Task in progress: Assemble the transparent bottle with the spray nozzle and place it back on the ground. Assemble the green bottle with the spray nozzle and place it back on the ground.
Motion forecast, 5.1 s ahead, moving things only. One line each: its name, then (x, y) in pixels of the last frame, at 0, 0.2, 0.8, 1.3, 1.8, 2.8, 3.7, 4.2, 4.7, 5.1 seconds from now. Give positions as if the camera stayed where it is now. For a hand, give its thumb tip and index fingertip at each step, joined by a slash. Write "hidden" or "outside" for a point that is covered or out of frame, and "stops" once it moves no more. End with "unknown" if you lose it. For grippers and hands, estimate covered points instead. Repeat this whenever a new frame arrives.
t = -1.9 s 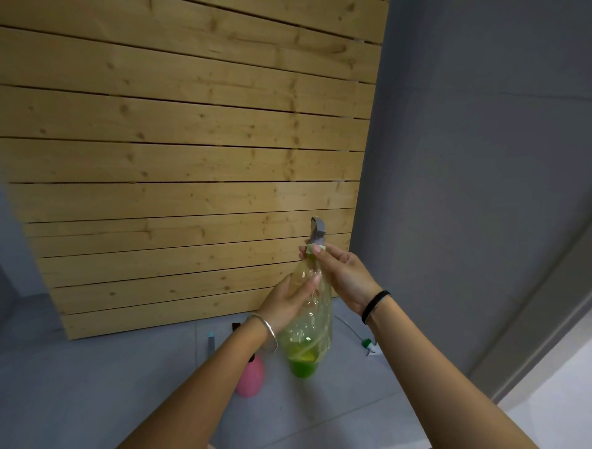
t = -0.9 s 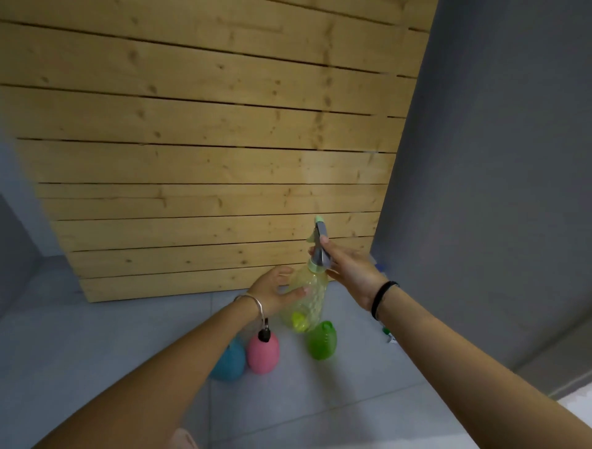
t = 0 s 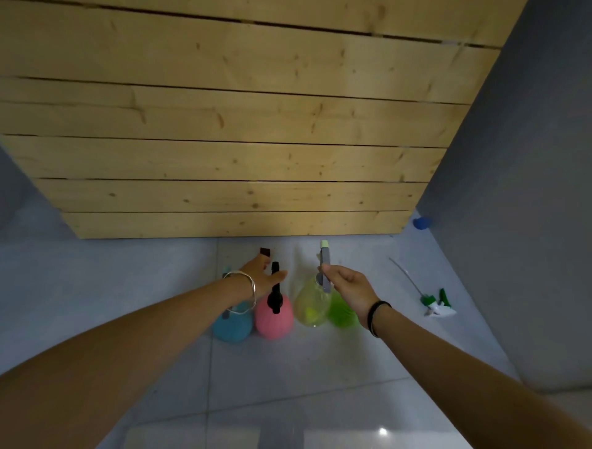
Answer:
green ribbed bottle: (341, 312) (341, 312) (341, 312) (341, 312) (346, 311) (426, 310) (385, 292) (378, 289) (393, 273) (435, 231)
white and green spray nozzle: (438, 306) (438, 306) (438, 306) (438, 306) (438, 306) hidden (429, 308) (430, 306) (466, 304) outside
left hand: (285, 270)/(269, 258) (286, 273)/(270, 262) (288, 275)/(273, 267) (289, 276)/(272, 267) (292, 271)/(270, 265) (433, 337)/(427, 304) (404, 311)/(387, 284) (391, 307)/(381, 282) (414, 290)/(394, 263) (478, 271)/(437, 217)
right hand: (323, 265)/(316, 282) (319, 274)/(314, 291) (320, 282)/(316, 295) (339, 277)/(342, 270) (353, 306)/(352, 291) (473, 301)/(465, 297) (429, 303)/(446, 315) (422, 304)/(437, 314) (461, 303)/(458, 296) outside

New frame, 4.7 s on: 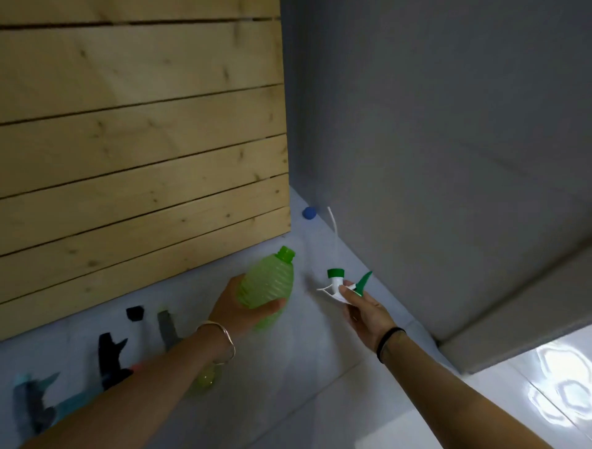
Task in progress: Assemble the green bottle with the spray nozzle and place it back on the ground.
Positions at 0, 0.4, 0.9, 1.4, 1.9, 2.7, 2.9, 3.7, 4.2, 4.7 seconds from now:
green ribbed bottle: (267, 285) (82, 306) hidden hidden hidden hidden hidden hidden hidden hidden
white and green spray nozzle: (343, 290) (392, 221) (297, 174) (252, 266) (296, 274) (295, 261) (208, 292) (216, 272) (132, 219) (76, 149)
left hand: (281, 300)/(257, 276) (234, 290)/(184, 232) outside outside outside outside outside/(12, 367) outside unknown
right hand: (339, 291)/(338, 283) (395, 217)/(381, 198) (298, 92)/(286, 129) (227, 268)/(225, 219) (225, 249)/(221, 251) (236, 280)/(257, 247) (115, 347)/(162, 300) (75, 431)/(136, 278) outside/(54, 351) unknown

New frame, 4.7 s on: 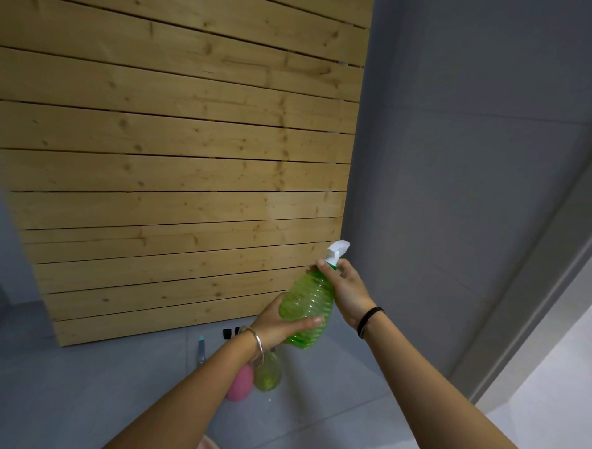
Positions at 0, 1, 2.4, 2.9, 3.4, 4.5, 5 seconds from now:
green ribbed bottle: (306, 307) (302, 299) (299, 298) (300, 297) (300, 298) (294, 301) (308, 331)
white and green spray nozzle: (337, 253) (331, 242) (325, 239) (334, 245) (328, 241) (312, 255) (308, 300)
left hand: (322, 320)/(311, 301) (316, 310)/(308, 293) (314, 305)/(309, 296) (312, 298)/(307, 289) (302, 283)/(318, 295) (310, 306)/(293, 287) (273, 295)/(265, 313)
right hand: (316, 260)/(314, 263) (308, 255)/(304, 250) (310, 252)/(304, 247) (315, 253)/(306, 251) (314, 249)/(302, 249) (309, 244)/(302, 261) (305, 301)/(306, 313)

